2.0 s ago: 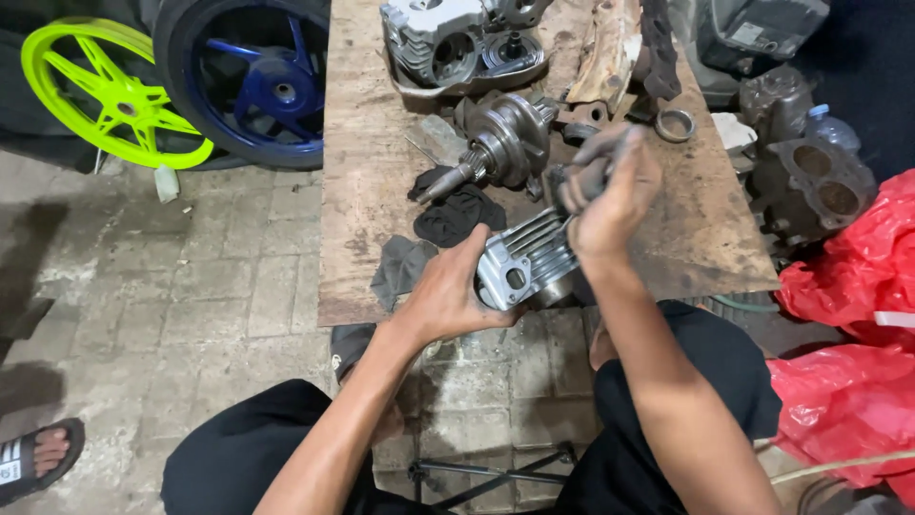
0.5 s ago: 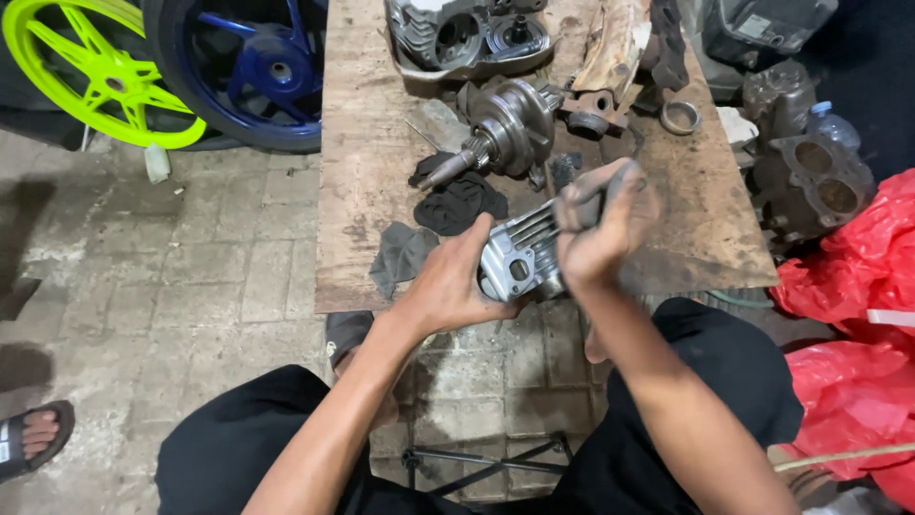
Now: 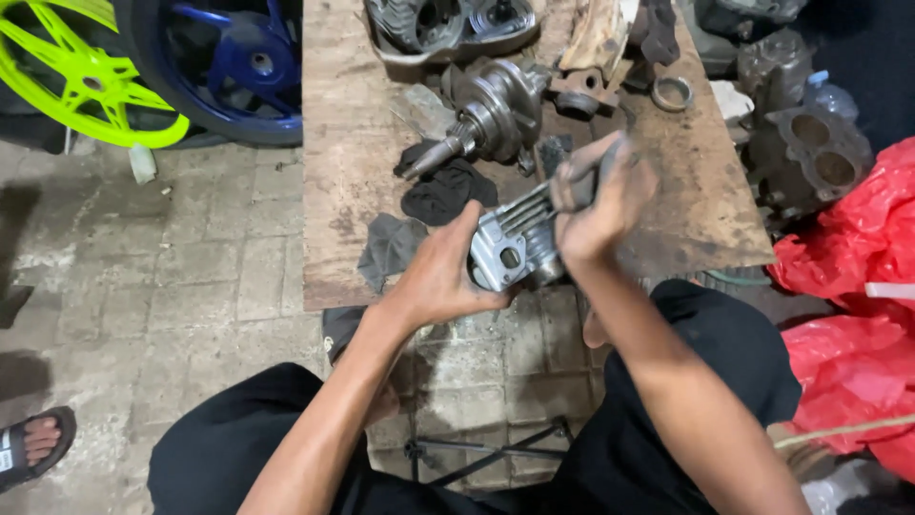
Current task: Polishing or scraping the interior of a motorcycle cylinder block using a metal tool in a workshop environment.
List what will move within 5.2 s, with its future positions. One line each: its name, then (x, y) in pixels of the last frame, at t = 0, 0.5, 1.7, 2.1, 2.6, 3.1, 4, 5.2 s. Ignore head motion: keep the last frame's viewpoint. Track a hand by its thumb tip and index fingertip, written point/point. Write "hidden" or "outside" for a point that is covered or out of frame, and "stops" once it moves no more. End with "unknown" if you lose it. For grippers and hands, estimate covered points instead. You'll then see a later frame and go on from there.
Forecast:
metal scraper with dark handle: (580, 187) (578, 189) (607, 146) (644, 147) (618, 186) (607, 186) (587, 209) (610, 165)
left hand: (515, 298)/(482, 200) (518, 295)/(481, 199) (505, 297)/(488, 232) (509, 297)/(494, 220) (523, 300)/(501, 227) (522, 289)/(496, 223) (517, 290)/(494, 226) (505, 296)/(486, 231)
right hand: (635, 144)/(566, 177) (636, 143)/(565, 177) (653, 98)/(606, 119) (721, 92)/(666, 112) (670, 128)/(648, 176) (663, 123)/(645, 178) (625, 179)/(593, 227) (661, 119)/(627, 169)

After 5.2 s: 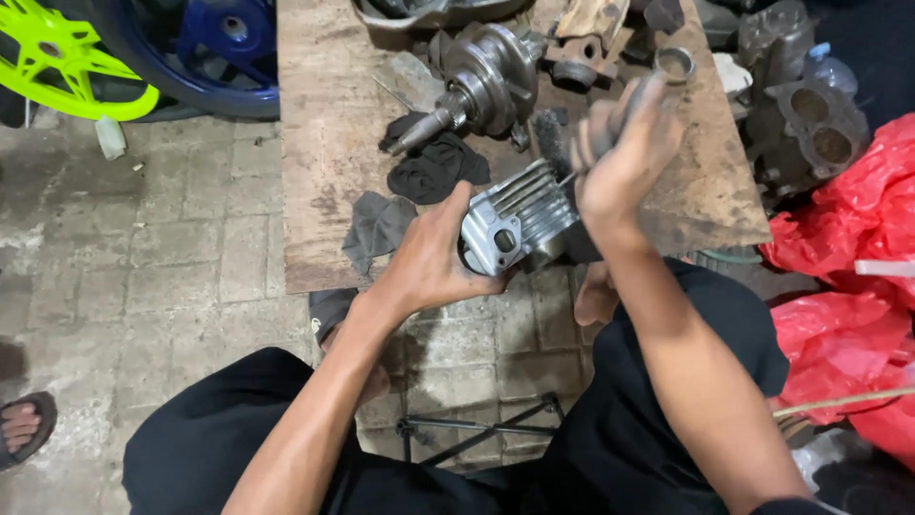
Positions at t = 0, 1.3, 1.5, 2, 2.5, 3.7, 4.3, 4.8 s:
silver finned cylinder block: (518, 220) (511, 228) (514, 226) (519, 235) (519, 240) (528, 235) (519, 239) (508, 234)
metal scraper with dark handle: (606, 140) (556, 147) (571, 135) (576, 167) (573, 200) (609, 164) (578, 191) (548, 203)
left hand: (497, 280)/(477, 213) (514, 279)/(473, 186) (513, 281)/(482, 204) (518, 292)/(490, 215) (521, 297)/(493, 215) (519, 292)/(495, 213) (512, 290)/(493, 212) (513, 281)/(482, 197)
right hand: (661, 89)/(624, 144) (591, 70)/(553, 151) (604, 59)/(589, 131) (618, 107)/(596, 178) (618, 149)/(586, 212) (667, 108)/(622, 168) (618, 146)/(583, 203) (570, 162)/(544, 213)

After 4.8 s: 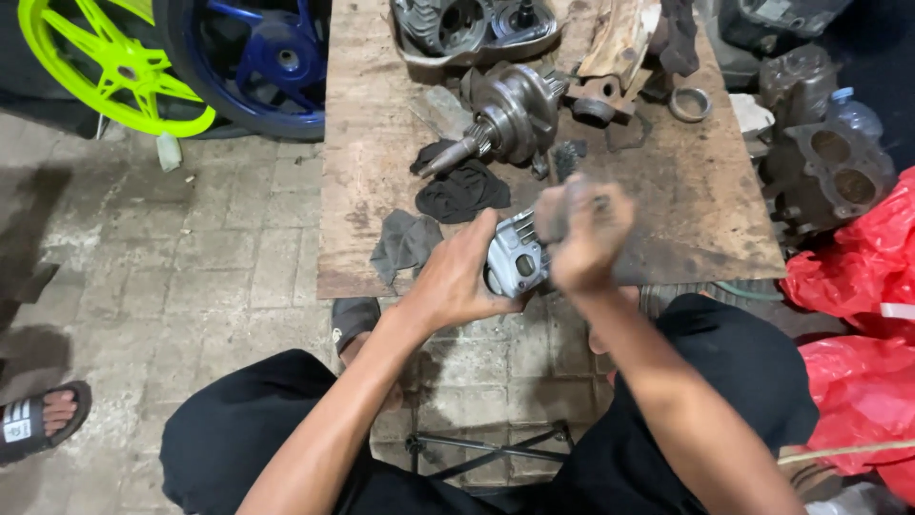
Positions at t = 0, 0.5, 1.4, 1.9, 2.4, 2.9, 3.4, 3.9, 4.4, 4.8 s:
metal scraper with dark handle: (563, 222) (551, 222) (602, 190) (585, 182) (567, 174) (582, 176) (613, 155) (582, 176) (593, 167) (602, 165)
left hand: (528, 297)/(501, 216) (533, 291)/(495, 201) (519, 293)/(489, 202) (522, 293)/(489, 200) (511, 298)/(496, 229) stops
right hand: (585, 185)/(559, 232) (560, 181)/(540, 241) (666, 143)/(622, 193) (640, 137)/(602, 187) (590, 125)/(578, 179) (617, 135)/(596, 173) (666, 106)/(632, 156) (622, 141)/(594, 181) (642, 128)/(604, 158) (660, 131)/(616, 173)

